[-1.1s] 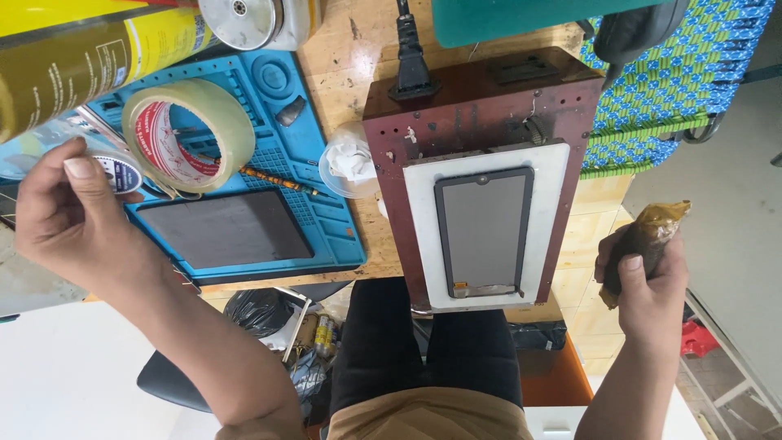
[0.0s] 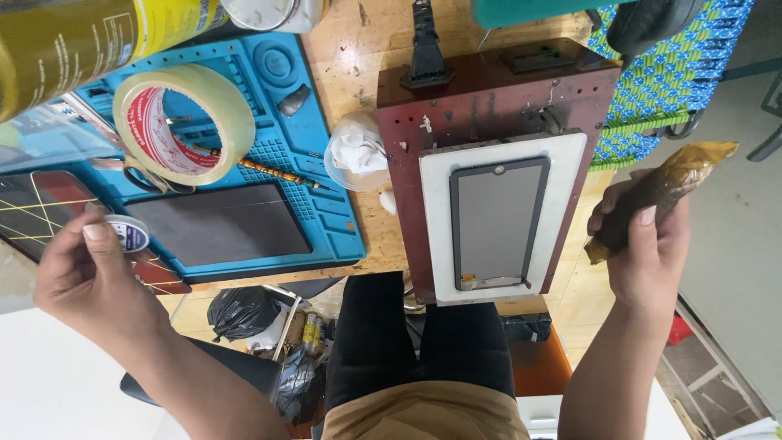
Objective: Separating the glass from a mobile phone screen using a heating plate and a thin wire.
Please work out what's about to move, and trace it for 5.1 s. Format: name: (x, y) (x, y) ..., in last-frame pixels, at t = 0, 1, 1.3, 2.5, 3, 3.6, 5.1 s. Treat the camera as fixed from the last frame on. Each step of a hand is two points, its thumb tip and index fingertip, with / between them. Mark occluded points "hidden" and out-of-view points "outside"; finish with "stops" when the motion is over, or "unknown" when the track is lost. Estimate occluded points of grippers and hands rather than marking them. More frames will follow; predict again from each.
small wire spool with blue and white label: (125, 233) (251, 333) (285, 350) (317, 357) (303, 356) (308, 353) (315, 335)
brown tape-wrapped handle: (654, 199) (700, 201) (718, 211) (705, 208) (747, 189) outside (777, 258)
left hand: (94, 222)/(95, 212) (240, 326)/(239, 315) (277, 342)/(278, 335) (312, 351)/(313, 341) (298, 350)/(298, 341) (303, 346)/(301, 336) (310, 331)/(313, 312)
right hand: (644, 206)/(631, 190) (675, 211)/(670, 186) (685, 226)/(683, 191) (672, 223)/(682, 189) (711, 202)/(731, 157) outside (771, 254)/(768, 236)

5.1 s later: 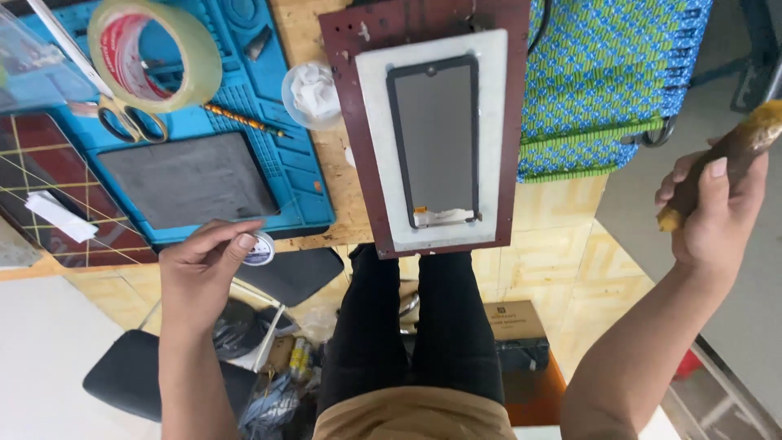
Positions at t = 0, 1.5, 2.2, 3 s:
small wire spool with blue and white label: (257, 248) (259, 338) (260, 313) (307, 304)
brown tape-wrapped handle: (721, 165) (609, 110) (716, 170) (731, 335)
left hand: (251, 240)/(256, 225) (251, 330)/(254, 320) (255, 305)/(259, 292) (308, 292)/(317, 274)
right hand: (712, 157)/(711, 148) (583, 110)/(594, 73) (687, 169)/(697, 157) (721, 327)/(720, 326)

